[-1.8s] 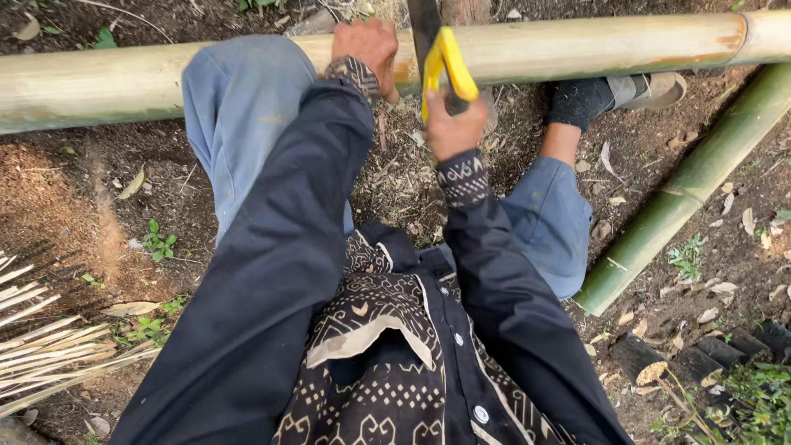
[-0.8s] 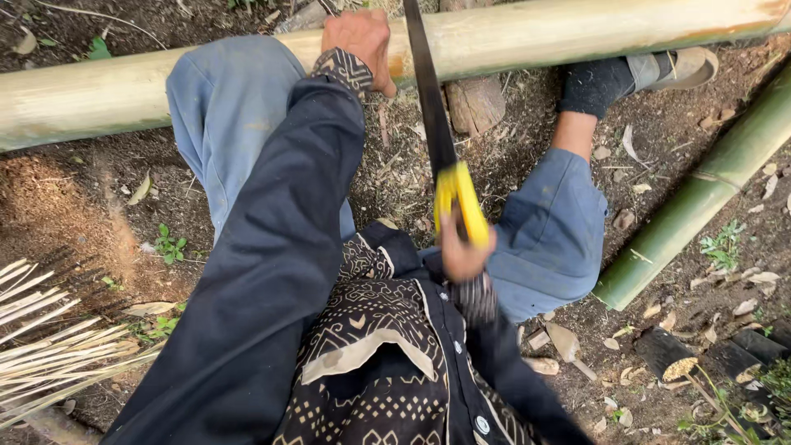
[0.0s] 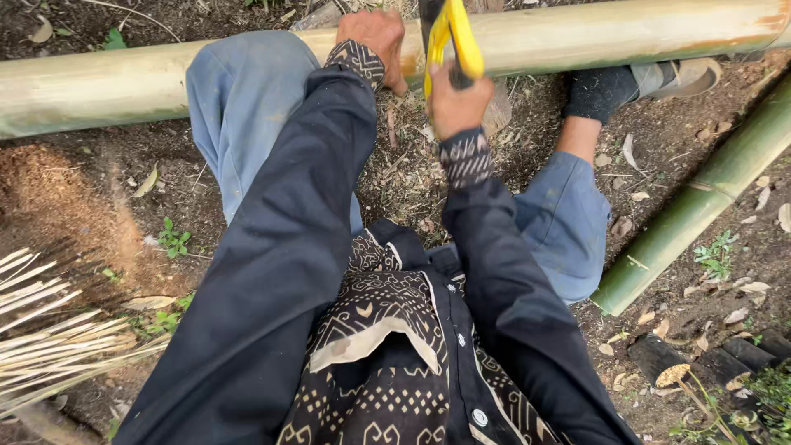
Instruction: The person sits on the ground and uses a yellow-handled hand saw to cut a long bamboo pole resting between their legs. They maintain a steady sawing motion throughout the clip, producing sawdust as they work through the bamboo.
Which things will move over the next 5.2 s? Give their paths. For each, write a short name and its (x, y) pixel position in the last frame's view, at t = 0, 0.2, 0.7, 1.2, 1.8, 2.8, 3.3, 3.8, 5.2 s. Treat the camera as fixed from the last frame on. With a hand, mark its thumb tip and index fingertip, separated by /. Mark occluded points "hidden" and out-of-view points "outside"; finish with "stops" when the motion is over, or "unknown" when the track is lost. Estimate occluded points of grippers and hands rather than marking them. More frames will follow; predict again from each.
yellow-handled hand saw: (447, 22) (443, 158) (442, 122) (445, 67) (449, 95) (445, 78) (440, 153) (447, 173) (445, 99)
long pale shaved bamboo pole: (494, 42) (472, 46) (472, 47) (478, 34) (479, 36) (475, 47) (462, 47) (468, 46) (473, 28)
left hand: (398, 96)/(382, 37) (400, 98)/(380, 38) (404, 93)/(382, 31) (399, 87)/(379, 29) (401, 80)/(384, 29) (388, 100)/(376, 26) (384, 91)/(373, 28) (387, 93)/(376, 32) (374, 53)/outside
right hand: (434, 80)/(434, 84) (439, 220)/(446, 215) (440, 180)/(449, 176) (435, 141)/(444, 143) (441, 170)/(445, 176) (438, 130)/(443, 132) (439, 210)/(448, 196) (440, 229)/(445, 224) (435, 148)/(439, 147)

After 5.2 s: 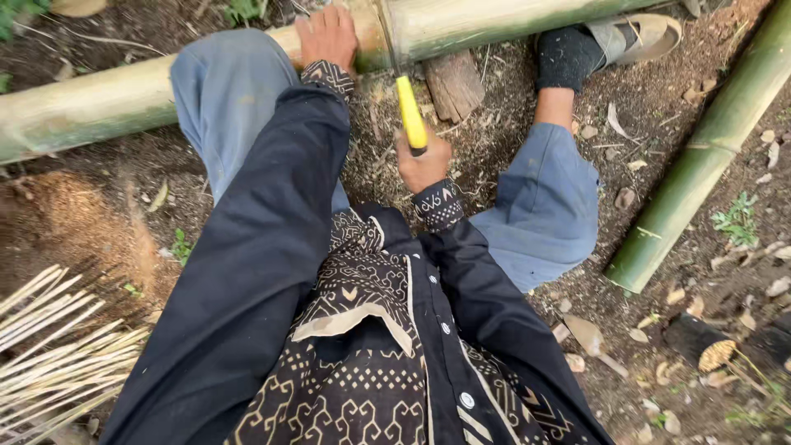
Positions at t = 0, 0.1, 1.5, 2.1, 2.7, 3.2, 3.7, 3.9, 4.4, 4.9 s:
yellow-handled hand saw: (403, 84) (425, 95) (421, 124) (391, 52) (396, 59) (399, 72) (405, 134) (407, 54) (402, 105) (414, 146)
left hand: (345, 61)/(337, 11) (344, 62)/(331, 10) (367, 78)/(329, 20) (351, 30)/(341, 40) (347, 19)/(339, 32) (347, 20)/(336, 31) (347, 24)/(339, 33) (346, 25)/(339, 41) (342, 16)/(332, 30) (344, 21)/(337, 42)
right hand: (400, 132)/(405, 131) (417, 155)/(422, 156) (424, 184)/(433, 188) (393, 108)/(398, 115) (397, 115)/(401, 118) (401, 127)/(408, 128) (412, 190)/(418, 184) (412, 100)/(417, 104) (410, 162)/(415, 163) (422, 211)/(424, 214)

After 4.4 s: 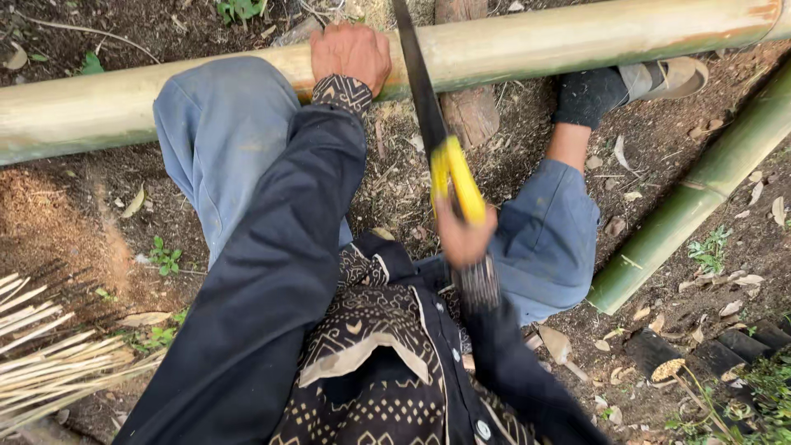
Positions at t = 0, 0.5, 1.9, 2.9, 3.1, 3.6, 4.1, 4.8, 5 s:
yellow-handled hand saw: (436, 136) (440, 176) (435, 80) (440, 174) (438, 80) (441, 173) (447, 181) (438, 168) (435, 69)
long pale shaved bamboo pole: (462, 54) (461, 56) (467, 56) (462, 54) (467, 43) (463, 56) (466, 47) (460, 52) (475, 41)
left hand: (379, 28)/(365, 41) (380, 33)/(368, 53) (385, 31)/(371, 51) (379, 33)/(366, 46) (381, 31)/(368, 46) (379, 30)/(367, 43) (387, 36)/(375, 53) (381, 29)/(369, 41) (378, 22)/(365, 36)
right hand: (438, 196)/(442, 197) (443, 244)/(445, 246) (433, 143)/(439, 146) (439, 234)/(444, 232) (434, 144)/(445, 147) (442, 219)/(450, 215) (448, 241)/(453, 236) (442, 214)/(447, 213) (423, 122)/(429, 127)

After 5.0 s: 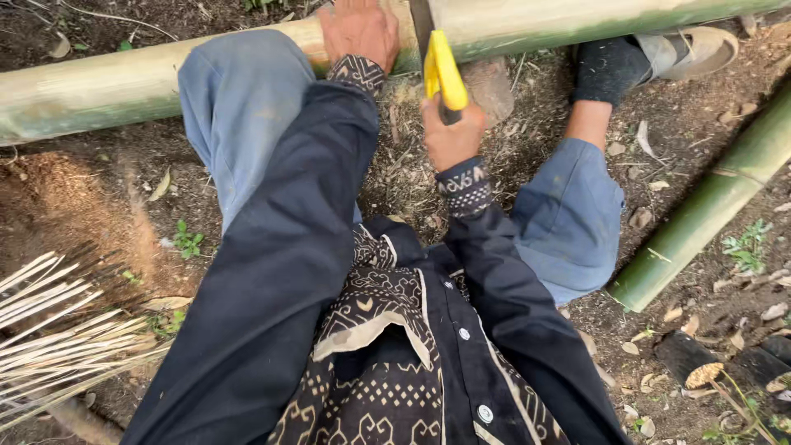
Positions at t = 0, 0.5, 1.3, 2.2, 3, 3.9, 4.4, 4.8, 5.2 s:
yellow-handled hand saw: (436, 52) (446, 158) (434, 66) (443, 173) (450, 102) (435, 73) (439, 29) (440, 148) (445, 120)
long pale shaved bamboo pole: (480, 26) (467, 37) (474, 34) (467, 35) (477, 34) (471, 35) (485, 35) (468, 44) (477, 36)
left hand: (382, 9)/(370, 24) (381, 13)/(365, 27) (384, 9)/(372, 26) (385, 20)/(377, 40) (391, 17)/(381, 39) (384, 8)/(375, 26) (395, 12)/(383, 26) (391, 14)/(379, 27) (386, 2)/(373, 18)
right hand: (425, 107)/(431, 112) (448, 209)/(454, 207) (424, 123)/(430, 131) (440, 230)/(448, 227) (451, 159)/(460, 155) (428, 137)/(435, 140) (425, 74)/(431, 80) (440, 189)/(446, 186) (439, 183)/(442, 189)

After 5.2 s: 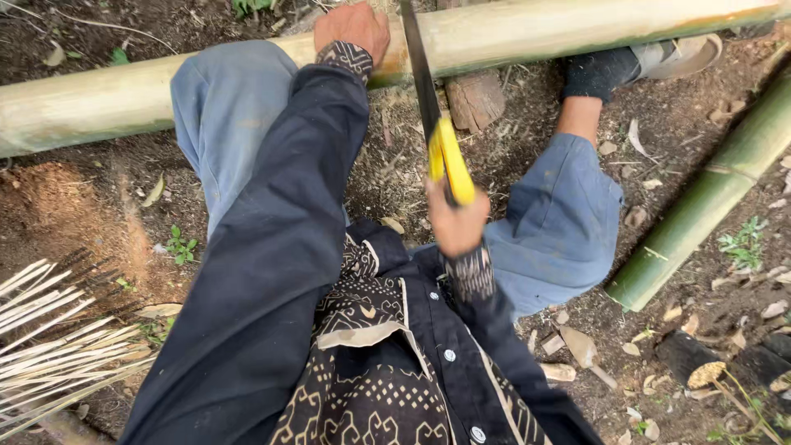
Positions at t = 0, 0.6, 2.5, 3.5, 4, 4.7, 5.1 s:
yellow-handled hand saw: (435, 121) (436, 142) (443, 175) (435, 113) (445, 168) (448, 171) (429, 59)
right hand: (430, 183)/(434, 189) (431, 209)/(439, 213) (437, 228)/(440, 234) (423, 156)/(427, 159) (443, 228)/(450, 230) (448, 242)/(452, 249) (423, 123)/(434, 123)

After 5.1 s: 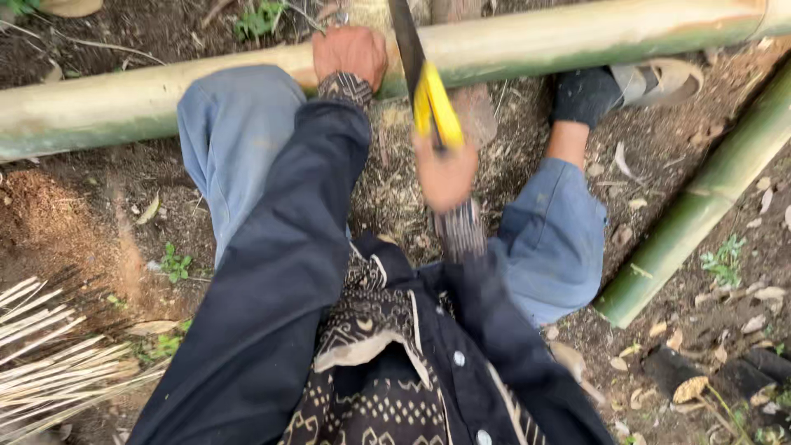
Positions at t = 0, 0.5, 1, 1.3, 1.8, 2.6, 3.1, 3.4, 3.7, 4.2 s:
yellow-handled hand saw: (423, 74) (429, 61) (419, 41) (426, 138) (419, 68) (436, 181) (431, 160) (430, 42) (433, 153) (429, 86)
long pale shaved bamboo pole: (461, 52) (464, 35) (468, 37) (455, 48) (457, 38) (457, 35) (457, 34) (473, 35) (454, 36) (454, 36)
right hand: (419, 137)/(429, 136) (418, 120)/(420, 124) (408, 94)/(416, 92) (420, 187)/(432, 189) (420, 133)/(436, 143) (439, 236)/(447, 232) (426, 211)/(435, 219) (422, 102)/(426, 110) (431, 211)/(437, 215) (429, 143)/(435, 140)

